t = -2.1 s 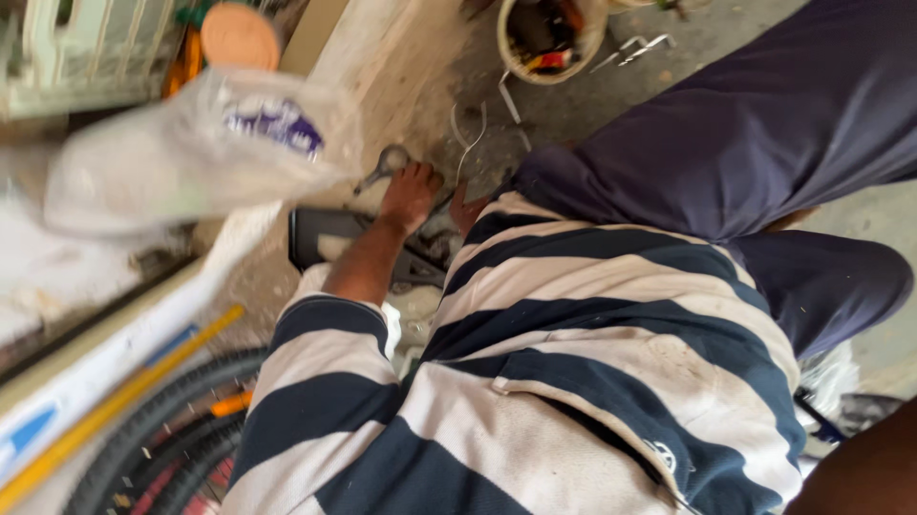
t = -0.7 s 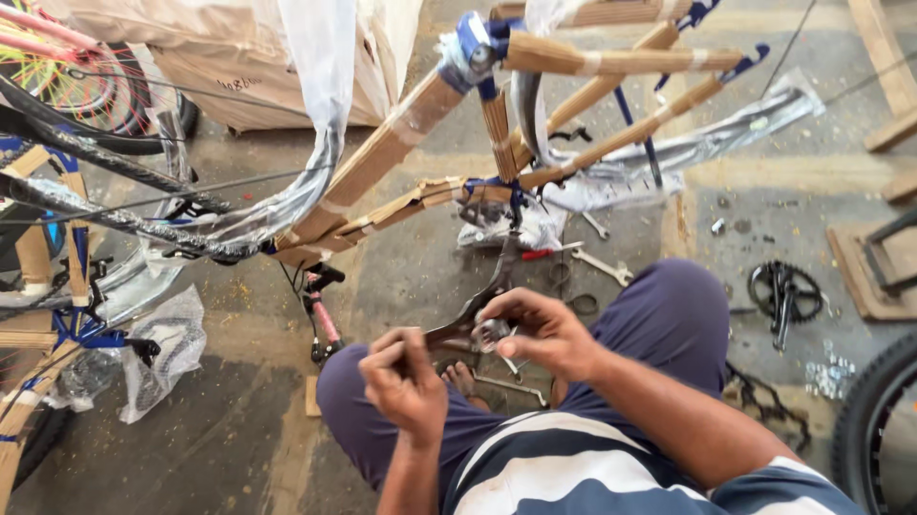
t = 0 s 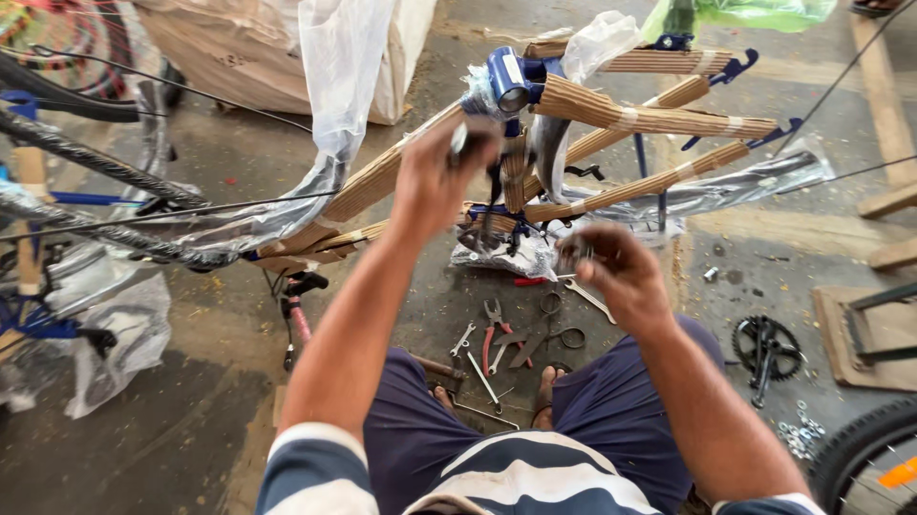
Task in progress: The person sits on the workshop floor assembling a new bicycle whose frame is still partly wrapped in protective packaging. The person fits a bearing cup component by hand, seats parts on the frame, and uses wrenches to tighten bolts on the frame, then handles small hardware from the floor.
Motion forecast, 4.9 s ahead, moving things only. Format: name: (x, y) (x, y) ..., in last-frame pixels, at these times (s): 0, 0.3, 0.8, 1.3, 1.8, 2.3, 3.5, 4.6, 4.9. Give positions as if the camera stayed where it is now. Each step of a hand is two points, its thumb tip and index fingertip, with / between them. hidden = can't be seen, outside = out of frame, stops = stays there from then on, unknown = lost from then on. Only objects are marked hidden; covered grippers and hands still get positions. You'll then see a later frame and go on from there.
black three-armed metal bracket: (490, 154) (504, 98) (497, 99) (505, 90) stops
small metal bearing cup: (573, 253) (548, 186) (510, 112) (517, 103) (515, 108) (513, 138) (501, 140) (528, 145) (522, 109)
left hand: (490, 146)/(496, 142) (503, 60)/(506, 57) (510, 64)/(510, 57) stops
right hand: (576, 272)/(575, 239) (541, 205)/(553, 174) (495, 123)/(517, 101) (499, 103)/(522, 98) (501, 121)/(521, 92) (504, 144)/(520, 123) (509, 145)/(526, 131) (500, 140)/(529, 136) (505, 108)/(525, 107)

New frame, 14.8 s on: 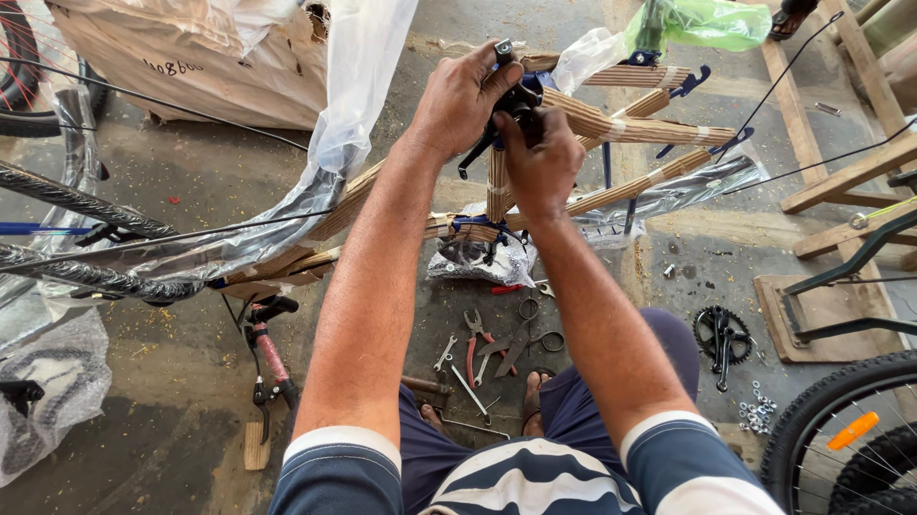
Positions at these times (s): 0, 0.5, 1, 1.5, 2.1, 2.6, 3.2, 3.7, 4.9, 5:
left hand: (518, 69)/(515, 58) (517, 68)/(510, 61) (517, 66)/(510, 59) (514, 67)/(506, 63) (513, 69)/(509, 58) (515, 70)/(508, 61) (510, 77)/(510, 72) (506, 90)/(516, 74) (508, 81)/(516, 74) (510, 82)/(517, 71)
right hand: (498, 117)/(523, 115) (502, 128)/(508, 103) (505, 128)/(508, 102) (501, 132)/(512, 101) (501, 129)/(497, 111) (501, 131)/(503, 106) (500, 133)/(501, 111) (499, 126)/(518, 99) (501, 131)/(500, 113) (501, 133)/(504, 108)

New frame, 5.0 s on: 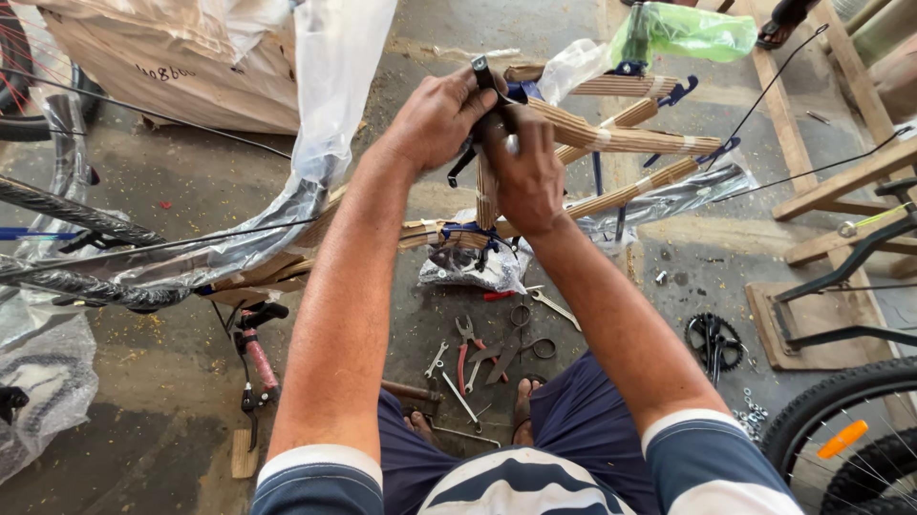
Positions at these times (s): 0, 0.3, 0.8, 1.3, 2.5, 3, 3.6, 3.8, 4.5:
right hand: (486, 144)/(489, 119) (488, 141)/(495, 115) (489, 138)/(498, 112) (484, 146)/(481, 127) (493, 135)/(486, 118) (489, 133)/(497, 110) (492, 129)/(505, 107) (488, 134)/(490, 109) (490, 136)/(489, 120)

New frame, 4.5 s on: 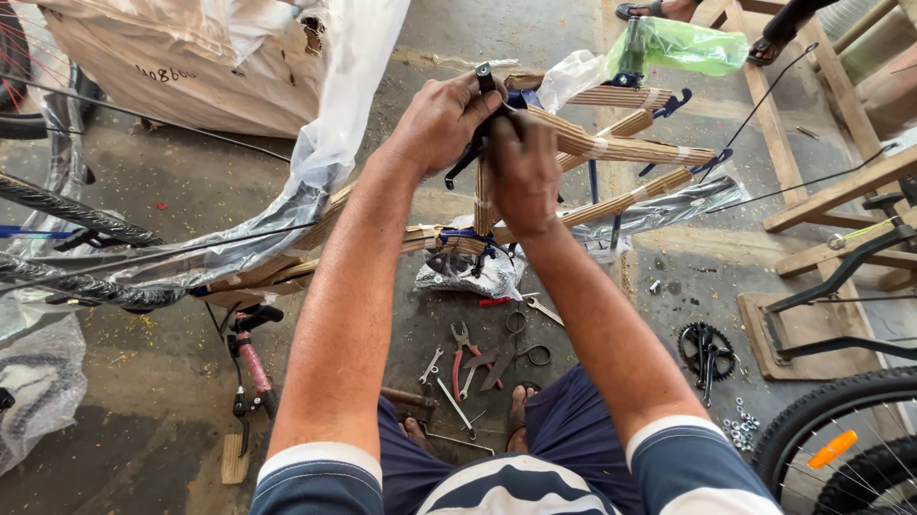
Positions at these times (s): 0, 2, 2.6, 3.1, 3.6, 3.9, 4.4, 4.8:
black three-armed metal bracket: (489, 117) hidden hidden hidden (556, 168) stops
large flat double-ended silver spanner: hidden (652, 416) (652, 416) (647, 453) (788, 436) (771, 302) (592, 286) (542, 281)
left hand: (500, 96)/(499, 88) (458, 409)/(453, 391) (461, 417)/(455, 397) (466, 415)/(462, 398) (515, 362)/(511, 349) (546, 307)/(554, 300) (511, 269)/(521, 277) (523, 223)/(513, 223)
right hand: (489, 144)/(487, 128) (651, 424)/(677, 418) (632, 445)/(651, 435) (635, 468)/(646, 470) (770, 424)/(762, 408) (799, 299)/(760, 288) (588, 292)/(571, 298) (547, 287)/(545, 293)

